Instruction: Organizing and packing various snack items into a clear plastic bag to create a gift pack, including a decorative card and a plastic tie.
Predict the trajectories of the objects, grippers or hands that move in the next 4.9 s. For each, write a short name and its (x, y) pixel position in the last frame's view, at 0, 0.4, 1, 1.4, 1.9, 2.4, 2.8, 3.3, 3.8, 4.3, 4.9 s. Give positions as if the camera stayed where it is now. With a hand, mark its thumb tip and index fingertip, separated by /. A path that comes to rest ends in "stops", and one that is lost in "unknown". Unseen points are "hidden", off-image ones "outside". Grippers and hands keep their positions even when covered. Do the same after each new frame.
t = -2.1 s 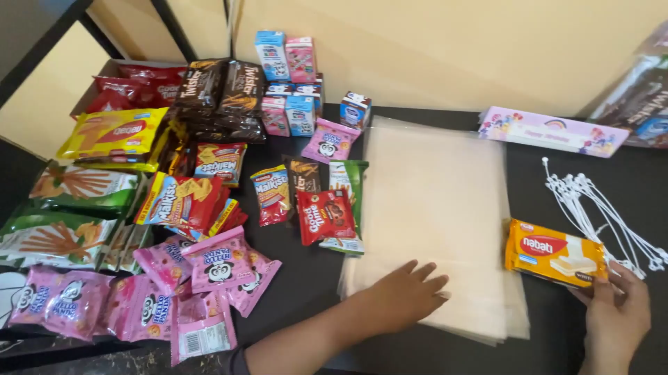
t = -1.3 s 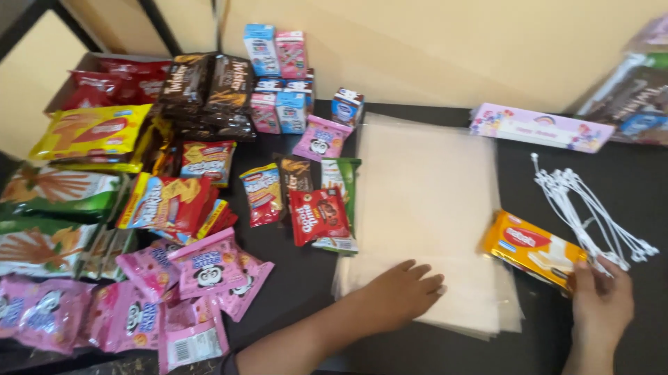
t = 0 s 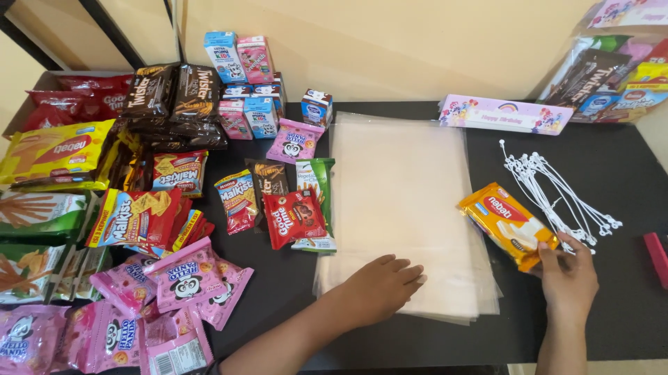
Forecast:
orange Nabati wafer pack: (508, 226) (492, 215) (507, 223) stops
green vegetable stick snack pack: (315, 200) (315, 200) (319, 203) (412, 164) (537, 313) (480, 293) (399, 237) (364, 194) (356, 173) stops
left hand: (406, 293)/(421, 278) (413, 289)/(422, 282) (411, 288)/(424, 279) (395, 311)/(419, 280) (399, 282)/(430, 263) (400, 294)/(442, 264) (401, 306)/(452, 280) (435, 303)/(455, 295) (436, 304)/(458, 297) (433, 305)/(456, 296) (439, 306)/(448, 287)
right hand: (542, 244)/(557, 235) (487, 223)/(489, 211) (317, 174)/(325, 150) (437, 157)/(449, 116) (594, 326)/(599, 264) (500, 324)/(518, 304) (421, 291)/(435, 265) (378, 233)/(390, 208) (372, 206)/(373, 182) (371, 204)/(375, 178) (461, 350)/(443, 348)

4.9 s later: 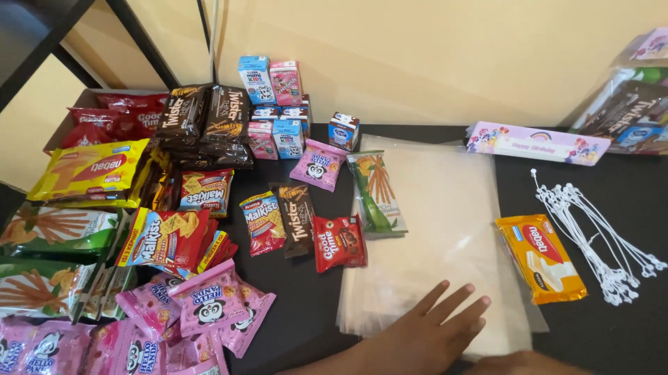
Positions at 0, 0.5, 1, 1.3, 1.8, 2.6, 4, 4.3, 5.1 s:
orange Nabati wafer pack: (541, 258) (541, 258) (541, 258) (541, 258) (541, 258) (541, 258) (541, 258) (541, 258) (553, 265)
small blue and brown milk carton: (343, 131) (340, 132) (367, 125) (552, 292) (480, 343) (423, 183) (402, 168) stops
left hand: (468, 343)/(478, 323) (457, 355)/(480, 333) (458, 353)/(477, 330) (460, 337)/(481, 317) (467, 338)/(489, 316) (471, 347)/(492, 327) (474, 346)/(494, 328) (468, 342)/(491, 328) (463, 340)/(487, 327)
right hand: outside (371, 156)/(335, 114) (380, 143)/(375, 112) (585, 276)/(565, 252) (495, 337)/(478, 318) (416, 195)/(427, 185) (410, 211)/(412, 195) (464, 322)/(461, 278) (539, 290)/(579, 271)

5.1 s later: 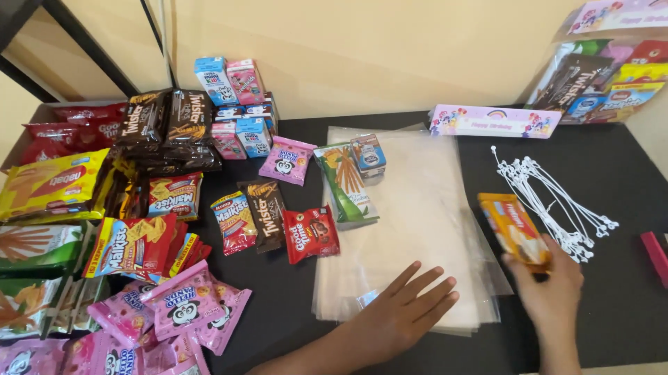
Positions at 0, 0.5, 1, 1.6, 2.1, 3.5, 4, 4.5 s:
orange Nabati wafer pack: (516, 233) (493, 347) (420, 292) (423, 202) (413, 171) (410, 159) stops
right hand: (508, 259)/(543, 237) outside/(502, 326) (414, 330)/(435, 301) (403, 225)/(427, 203) (393, 192)/(416, 171) (394, 184)/(410, 162) stops

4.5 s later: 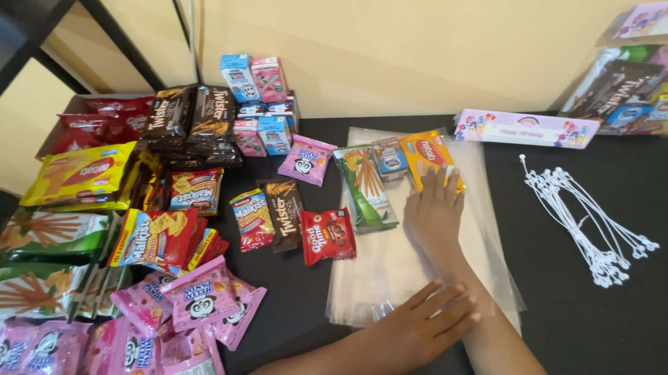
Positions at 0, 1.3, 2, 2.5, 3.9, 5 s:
orange Nabati wafer pack: (432, 165) (418, 177) stops
red Malkist cracker packet: (253, 219) (253, 219) (242, 240) (419, 292) (439, 198) (430, 163)
right hand: (415, 193)/(432, 168) (285, 266)/(275, 260) (254, 263)/(236, 215) (441, 289)/(456, 256) (448, 215)/(468, 202) (420, 202)/(439, 176)

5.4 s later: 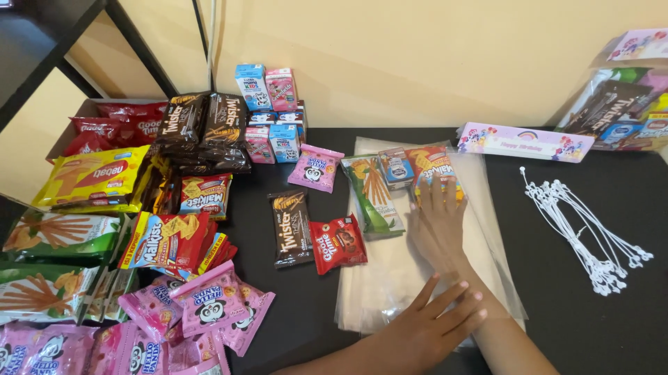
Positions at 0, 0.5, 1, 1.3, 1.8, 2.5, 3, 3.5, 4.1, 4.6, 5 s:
dark brown Twister packet: (291, 228) (291, 228) (291, 228) (291, 228) (291, 228) (290, 221) (273, 234) (540, 335) (474, 272) (403, 221) (397, 222)
left hand: (462, 328)/(483, 313) (462, 332)/(484, 313) (463, 331)/(483, 316) (460, 330)/(483, 315) (455, 333)/(478, 312) (471, 331)/(485, 306) (475, 334)/(492, 312) (454, 333)/(474, 316) (466, 326)/(487, 307) (466, 332)/(488, 312) (472, 337)/(487, 313)
right hand: (414, 208)/(423, 179) (419, 200)/(427, 173) (384, 229)/(385, 203) (386, 234)/(390, 202) (479, 366)/(466, 353) (270, 264)/(276, 220) (265, 263)/(259, 234) outside/(572, 326) (474, 330)/(483, 284) (393, 266)/(401, 228) (409, 261)/(399, 225)

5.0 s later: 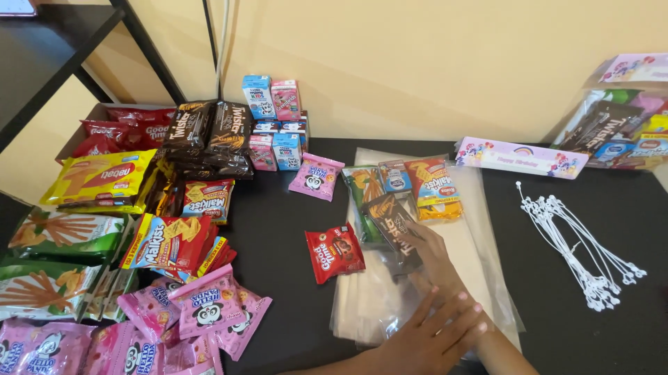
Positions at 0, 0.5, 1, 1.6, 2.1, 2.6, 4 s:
dark brown Twister packet: (397, 231) (400, 234) (399, 224) (390, 221) (384, 213) (377, 202) (372, 194)
right hand: (407, 271)/(398, 236) (437, 263)/(413, 248) (428, 250)/(408, 230) (408, 253)/(397, 227) (380, 242)/(380, 213) (383, 231)/(379, 200) (381, 219)/(384, 186)

